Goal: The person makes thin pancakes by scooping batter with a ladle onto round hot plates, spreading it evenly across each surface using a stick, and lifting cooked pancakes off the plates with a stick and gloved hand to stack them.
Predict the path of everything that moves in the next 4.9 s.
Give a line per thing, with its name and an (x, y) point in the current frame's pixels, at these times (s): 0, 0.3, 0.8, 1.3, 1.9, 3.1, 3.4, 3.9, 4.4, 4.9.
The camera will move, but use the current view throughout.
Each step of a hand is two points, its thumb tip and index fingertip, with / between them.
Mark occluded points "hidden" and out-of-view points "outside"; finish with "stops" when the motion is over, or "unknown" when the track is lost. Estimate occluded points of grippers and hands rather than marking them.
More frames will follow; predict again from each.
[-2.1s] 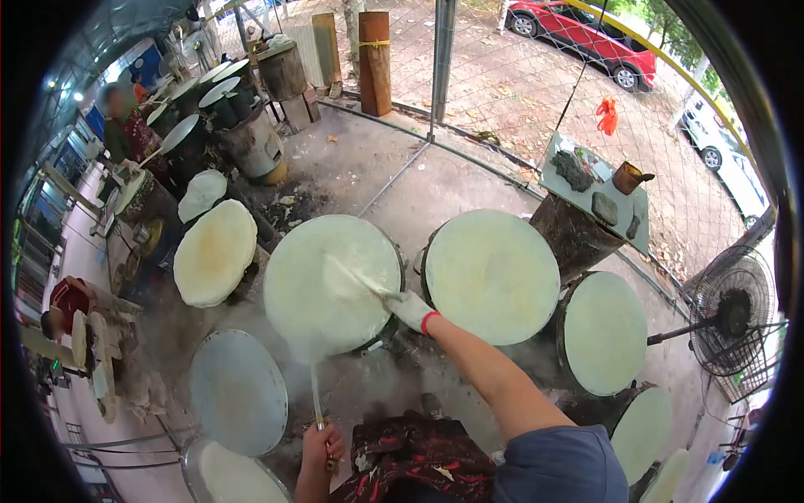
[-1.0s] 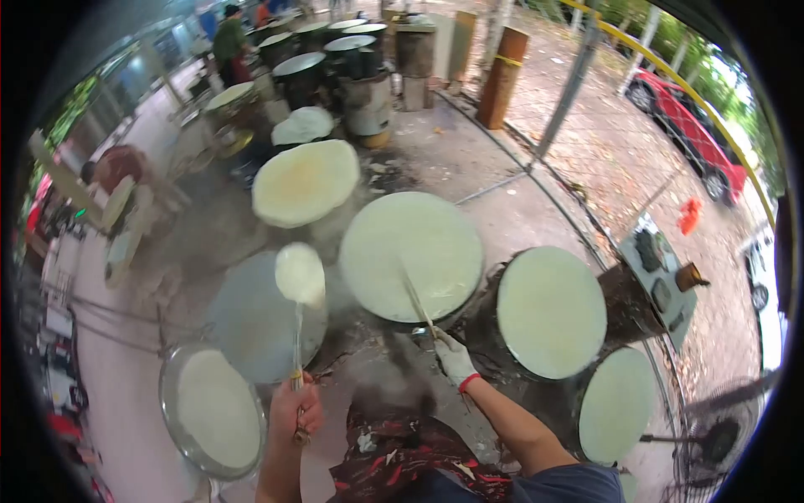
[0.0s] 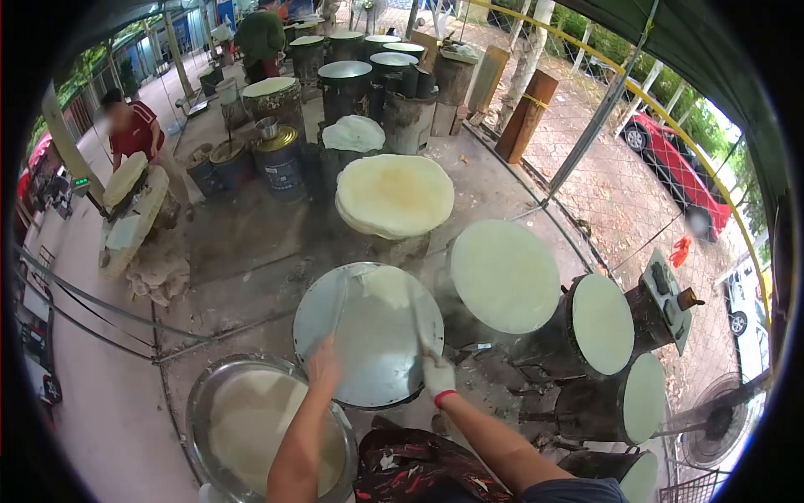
long-handled metal ladle: (339, 308) (321, 311) (311, 337) (298, 379) (271, 433) (325, 489) outside outside outside (367, 490)
flat wooden spreading stick: (420, 333) (415, 326) (373, 327) (389, 320) (374, 343) (395, 355) (419, 410) (353, 429) (409, 407) (442, 401)
left hand: (337, 354)/(327, 340) (318, 364)/(306, 339) (286, 396)/(290, 370) (291, 440)/(285, 417) (316, 461)/(309, 454) outside outside outside outside outside
right hand: (425, 357)/(427, 351) (415, 348)/(415, 344) (388, 345)/(389, 343) (406, 330)/(400, 325) (395, 341)/(388, 340) (432, 353)/(424, 355) (431, 422)/(422, 417) (360, 444)/(362, 434) (407, 428)/(406, 423) (463, 415)/(458, 409)

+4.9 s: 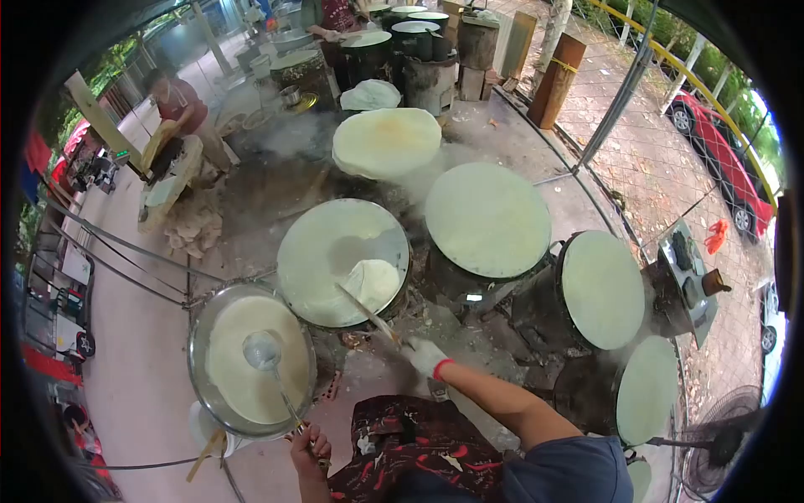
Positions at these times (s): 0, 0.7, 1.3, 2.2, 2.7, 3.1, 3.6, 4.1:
long-handled metal ladle: (281, 390) (302, 369) (296, 363) (330, 360) (326, 313) (283, 335) (411, 402) outside
flat wooden spreading stick: (387, 329) (398, 241) (407, 275) (383, 256) (374, 322) (369, 316) (538, 431) outside
left hand: (302, 431)/(304, 424) (319, 417)/(323, 409) (309, 409)/(311, 402) (341, 394)/(346, 397) (350, 345)/(347, 350) (289, 379)/(291, 382) (388, 423)/(374, 437) outside
right hand: (405, 347)/(406, 343) (408, 257)/(410, 251) (412, 298)/(414, 292) (392, 259)/(391, 258) (386, 338)/(384, 333) (379, 330)/(382, 319) (519, 454)/(525, 446) outside

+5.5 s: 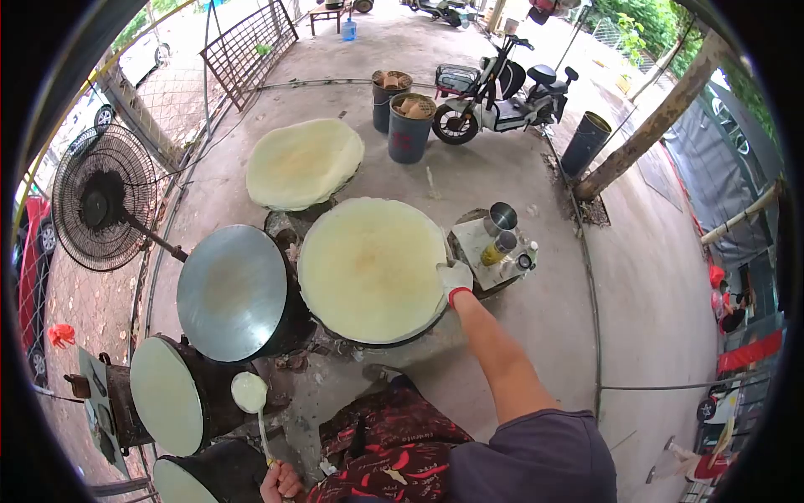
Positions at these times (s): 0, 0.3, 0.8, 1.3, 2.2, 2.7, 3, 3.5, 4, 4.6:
long-handled metal ladle: (261, 430) (268, 426) (264, 442) (258, 451) (244, 421) outside outside outside hidden outside
flat wooden spreading stick: (450, 255) (456, 272) (419, 240) (291, 121) (283, 202) (286, 468) outside outside hidden outside
thin round pancake with a browned centre: (373, 269) (374, 270) (360, 270) (314, 229) (304, 161) stops
left hand: (269, 464)/(278, 478) (275, 460)/(282, 476) (277, 472)/(284, 486) (278, 472)/(286, 486) (273, 444)/(279, 452) outside outside outside unknown
right hand: (441, 264)/(446, 265) (450, 274)/(453, 278) (414, 261)/(420, 257) (325, 164)/(328, 164) (308, 196)/(311, 191) (305, 450)/(289, 451) outside outside unknown

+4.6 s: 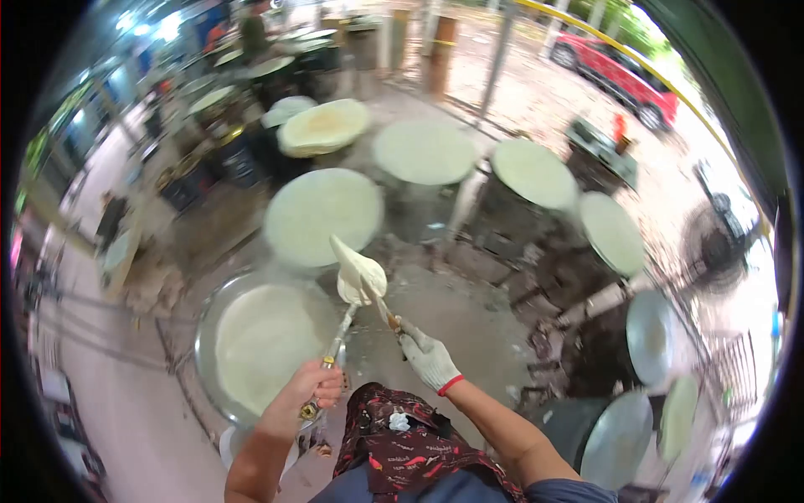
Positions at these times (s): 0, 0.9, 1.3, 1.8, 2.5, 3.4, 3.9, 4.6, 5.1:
long-handled metal ladle: (344, 327) (645, 468) (633, 459) (647, 434) (654, 401) (658, 379) (636, 387) (603, 436) (621, 428)
flat wooden spreading stick: (383, 308) (609, 498) (602, 490) (626, 469) (631, 454) (625, 464) (632, 445) (620, 468) (599, 484)
left hand: (338, 370)/(333, 374) (624, 477)/(626, 472) (620, 448)/(624, 445) (636, 414)/(640, 414) (642, 372)/(653, 380) (633, 393)/(635, 390) (611, 408)/(612, 403) (577, 450)/(582, 441) (595, 432)/(599, 425)
right hand: (404, 338)/(402, 320) outside/(601, 500) (590, 491)/(589, 494) (613, 471)/(611, 471) (621, 463)/(618, 461) (625, 469)/(621, 467) (624, 465)/(618, 464) (620, 473)/(613, 471) (595, 493)/(591, 488)

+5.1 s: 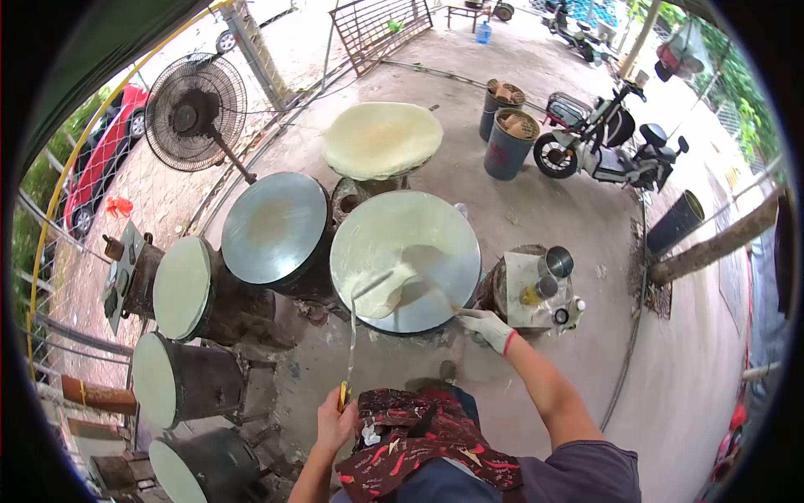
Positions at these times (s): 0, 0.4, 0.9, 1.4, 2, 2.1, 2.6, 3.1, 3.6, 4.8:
long-handled metal ladle: (353, 340) (245, 367) (242, 402) (295, 401) (372, 382) (368, 378) (346, 371) (349, 364) (383, 364) (339, 339)
flat wooden spreading stick: (452, 308) (355, 334) (394, 342) (407, 355) (461, 317) (446, 346) (451, 313) (466, 298) (456, 273) (453, 298)
left hand: (353, 404)/(345, 392) (266, 427)/(264, 414) (262, 453)/(261, 445) (316, 454)/(321, 449) (388, 438)/(393, 434) (384, 434)/(389, 430) (353, 426)/(358, 422) (354, 417)/(357, 412) (386, 404)/(388, 407) (346, 379)/(346, 384)
right hand: (465, 319)/(458, 315) (359, 355)/(359, 348) (386, 356)/(386, 355) (427, 379)/(426, 375) (471, 331)/(470, 330) (473, 359)/(472, 355) (465, 332)/(464, 318) (468, 305)/(467, 297) (473, 276)/(469, 274) (464, 325)/(461, 313)

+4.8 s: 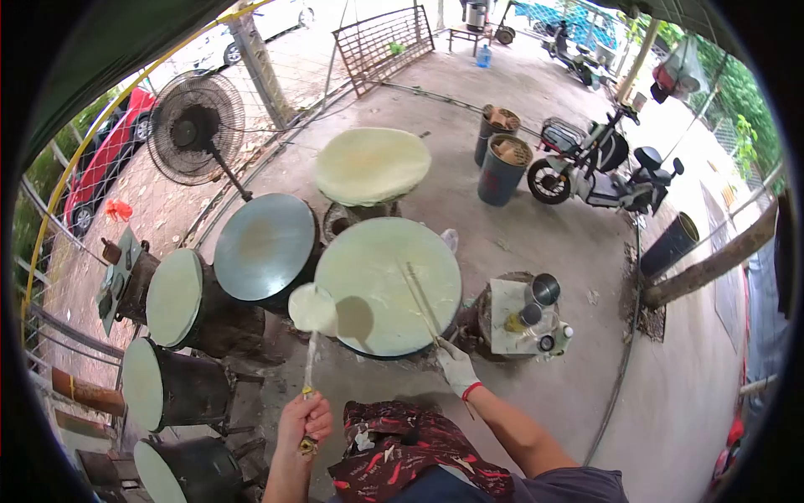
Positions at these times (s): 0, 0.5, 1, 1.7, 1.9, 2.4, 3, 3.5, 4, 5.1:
long-handled metal ladle: (310, 358) (247, 228) (249, 216) (224, 222) (219, 228) (200, 246) (168, 241) (146, 284) (151, 296) (145, 351)
flat wooden spreading stick: (430, 324) (311, 254) (273, 234) (263, 234) (267, 238) (254, 236) (242, 238) (259, 263) (270, 252) (216, 309)
left hand: (316, 396)/(315, 400) (248, 259)/(248, 259) (234, 247)/(234, 242) (205, 256)/(208, 240) (198, 259)/(202, 241) (180, 278)/(184, 263) (170, 273)/(173, 269) (158, 307)/(160, 306) (164, 320)/(165, 315) (148, 384)/(153, 381)
right hand: (439, 351)/(437, 340) (307, 278)/(314, 272) (267, 256)/(272, 254) (266, 249)/(269, 248) (264, 250)/(271, 249) (260, 247)/(264, 248) (253, 244)/(258, 246) (275, 254)/(279, 261) (280, 245)/(286, 252) (211, 314)/(218, 313)

